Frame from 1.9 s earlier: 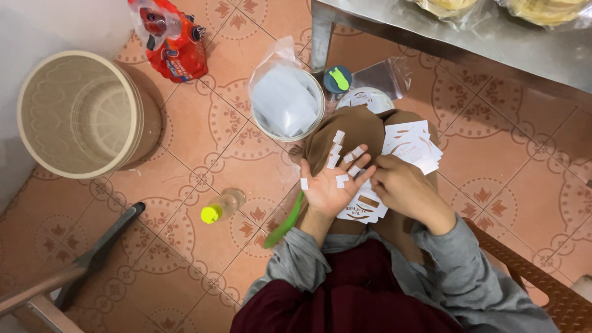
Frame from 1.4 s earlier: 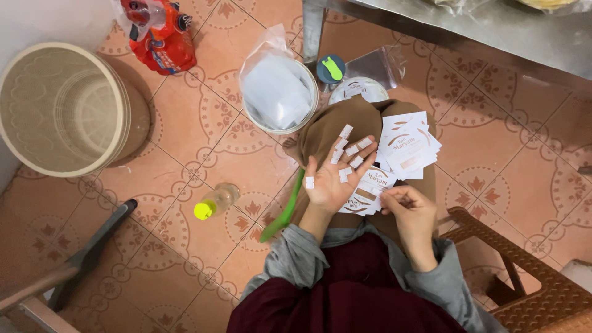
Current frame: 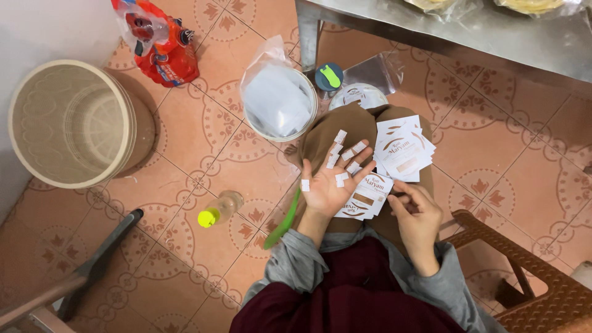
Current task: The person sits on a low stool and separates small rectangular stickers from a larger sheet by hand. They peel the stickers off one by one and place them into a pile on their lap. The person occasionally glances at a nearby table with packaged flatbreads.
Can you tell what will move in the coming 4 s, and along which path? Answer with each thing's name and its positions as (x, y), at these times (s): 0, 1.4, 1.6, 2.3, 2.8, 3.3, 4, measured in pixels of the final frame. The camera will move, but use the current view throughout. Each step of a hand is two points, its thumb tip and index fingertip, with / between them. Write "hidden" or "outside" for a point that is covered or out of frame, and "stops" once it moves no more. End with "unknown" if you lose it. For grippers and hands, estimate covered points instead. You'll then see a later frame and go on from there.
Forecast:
white Roti Maryam label card: (371, 193) (423, 160) (402, 153) stops
white Roti Maryam label card: hidden (374, 195) (374, 195) (362, 202) (359, 205) (354, 210) (354, 210)
left hand: (300, 157)/(344, 135) (299, 155)/(344, 133) (298, 156)/(343, 133) (302, 158)/(343, 135) (311, 159)/(352, 138) (313, 153)/(354, 137) unknown
right hand: (390, 196)/(395, 181) (458, 150)/(453, 155) (433, 164)/(440, 156) (380, 200)/(385, 199) (325, 197)/(327, 182) (342, 195)/(341, 189) (372, 202)/(373, 197)

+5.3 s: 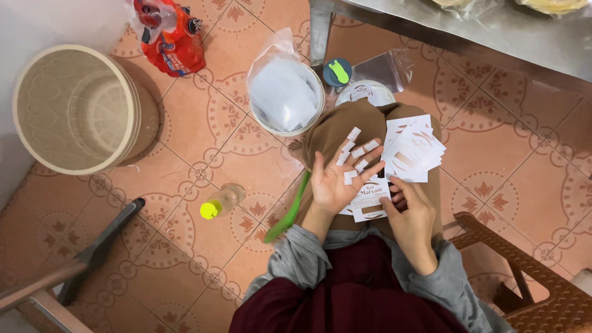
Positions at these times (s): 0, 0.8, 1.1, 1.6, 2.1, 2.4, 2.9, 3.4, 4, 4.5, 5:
white Roti Maryam label card: (371, 199) (383, 198) (433, 167) (405, 148) stops
small white rectangular sticker: (349, 177) (346, 176) (347, 176) (348, 176) (348, 177) (361, 173) (387, 166) (386, 168) (387, 169) (382, 174) (383, 177)
left hand: (315, 149)/(358, 132) (310, 148)/(354, 130) (312, 147)/(355, 130) (313, 148)/(357, 130) (314, 148)/(356, 131) (319, 152)/(358, 132) (320, 152)/(358, 132) (318, 151)/(358, 132) (349, 164)/(359, 134) (379, 177)/(366, 137) (379, 183)/(369, 138)
right hand: (382, 198)/(390, 177) (396, 192)/(401, 177) (460, 158)/(461, 146) (375, 194)/(378, 184) (355, 178)/(358, 166) (368, 175)/(372, 172) (393, 165)/(399, 163) (393, 166)/(392, 163) (390, 172)/(396, 164) (387, 178)/(390, 170) (393, 176)/(397, 172)

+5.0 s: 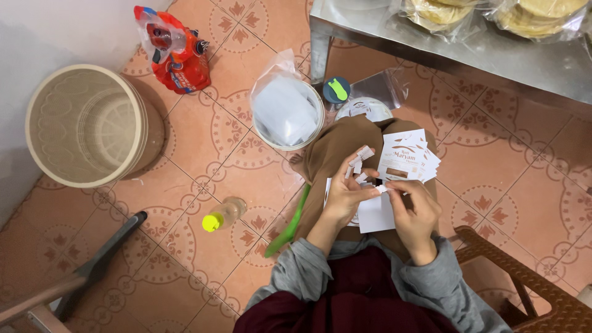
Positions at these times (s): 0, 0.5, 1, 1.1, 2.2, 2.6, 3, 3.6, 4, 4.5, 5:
white Roti Maryam label card: (376, 212) (376, 212) (376, 212) (379, 213) (362, 218) (368, 216) (391, 215) (384, 202) (378, 204) (373, 204) (373, 204)
small white rectangular sticker: (381, 189) (379, 190) (376, 191) (375, 190) (369, 187) (370, 184) (370, 181) (373, 179) (377, 176) stops
small white rectangular sticker: (363, 151) (362, 151) (358, 150) (358, 149) (350, 148) (350, 146) (349, 146) (349, 147) (351, 149) stops
left hand: (378, 194)/(367, 150) (377, 195)/(366, 151) (371, 192)/(363, 149) (370, 192)/(362, 148) (346, 182)/(353, 144) (345, 181)/(353, 145) (340, 178)/(352, 144) (335, 180)/(351, 146) (344, 183)/(352, 147) stops
right hand: (391, 188)/(395, 183) (405, 182)/(406, 180) (399, 204)/(404, 189) (395, 210)/(401, 192) (352, 226)/(356, 215) (389, 216)/(393, 205) (411, 222)/(413, 214) (391, 217)/(394, 216) (377, 227)/(380, 225) (401, 214)/(406, 213) (404, 204)/(402, 200)

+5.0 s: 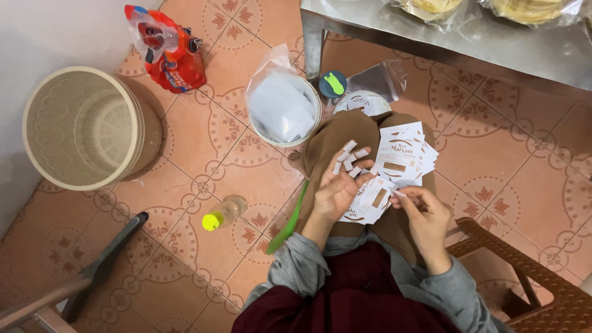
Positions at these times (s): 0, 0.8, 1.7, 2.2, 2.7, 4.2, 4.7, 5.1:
white Roti Maryam label card: (374, 198) (374, 198) (374, 198) (372, 200) (418, 166) (395, 162) stops
left hand: (343, 181)/(352, 143) (341, 181)/(351, 143) (343, 183)/(354, 143) (329, 176)/(346, 143) (330, 177)/(348, 142) (338, 181)/(353, 143) stops
right hand: (402, 197)/(399, 193) (380, 194)/(378, 187) (372, 185)/(381, 168) (386, 182)/(382, 174) (442, 155)/(443, 151) (384, 196)/(384, 192) (373, 195)/(376, 192) (375, 193)/(382, 185)

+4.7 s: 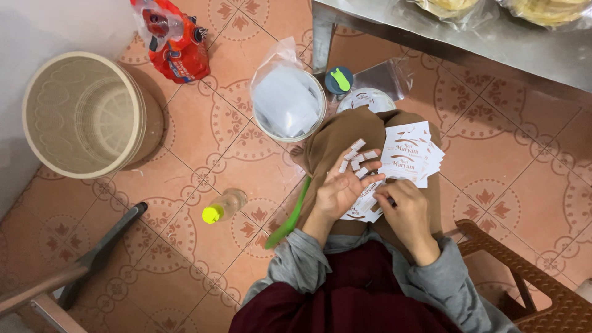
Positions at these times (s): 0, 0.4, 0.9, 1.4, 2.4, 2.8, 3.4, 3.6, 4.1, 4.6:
white Roti Maryam label card: (370, 203) (373, 202) (431, 173) (409, 166) stops
white Roti Maryam label card: hidden hidden (362, 206) (362, 206) (362, 206) (360, 207) (372, 201) (365, 211) (354, 213) (351, 213)
small white rectangular sticker: (362, 172) (362, 173) (360, 171) (364, 175) hidden hidden (406, 203) (385, 213) hidden hidden
small white rectangular sticker: (358, 144) (359, 145) (355, 143) (357, 144) (351, 141) (351, 145) (334, 144) (345, 147) stops
left hand: (345, 179)/(362, 142) (346, 180)/(363, 142) (339, 174)/(359, 141) (342, 175)/(360, 140) (333, 172)/(355, 139) (326, 172)/(353, 142) (307, 177)/(339, 142) (318, 178)/(349, 144) (329, 173)/(353, 143) (330, 171)/(352, 143)
right hand: (377, 195)/(381, 192) (379, 192)/(387, 184) (456, 172)/(459, 167) (399, 182)/(403, 172) (371, 204)/(378, 192) (369, 202)/(381, 185) (386, 222)/(405, 201) (363, 233)/(382, 212) (369, 212)/(369, 207) (358, 207)/(357, 204)

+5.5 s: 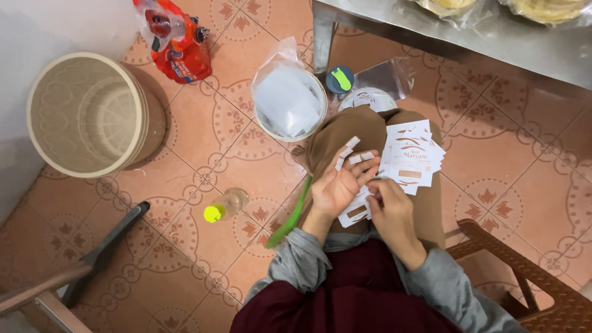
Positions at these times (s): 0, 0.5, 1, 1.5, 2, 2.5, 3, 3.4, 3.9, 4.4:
white Roti Maryam label card: (355, 209) (355, 209) (357, 210) (358, 211) (434, 155) (410, 157) stops
small white rectangular sticker: (352, 142) (348, 140) (346, 139) (342, 140) (349, 141) (353, 142) (355, 149) (360, 173) (388, 176) (398, 191)
left hand: (333, 168)/(356, 140) (328, 164)/(351, 139) (325, 163)/(350, 139) (318, 168)/(346, 137) (326, 166)/(352, 140) (331, 167)/(356, 138) (323, 171)/(358, 146) (324, 182)/(366, 170) (315, 165)/(349, 138) (325, 163)/(355, 138)
right hand: (368, 198)/(371, 187) (376, 214)/(378, 203) (377, 220)/(382, 207) (369, 207)/(374, 188) (449, 160)/(468, 149) (403, 174)/(407, 166) (382, 165)/(375, 153) (364, 177)/(359, 170) (398, 177)/(396, 163) (395, 196)/(397, 181)

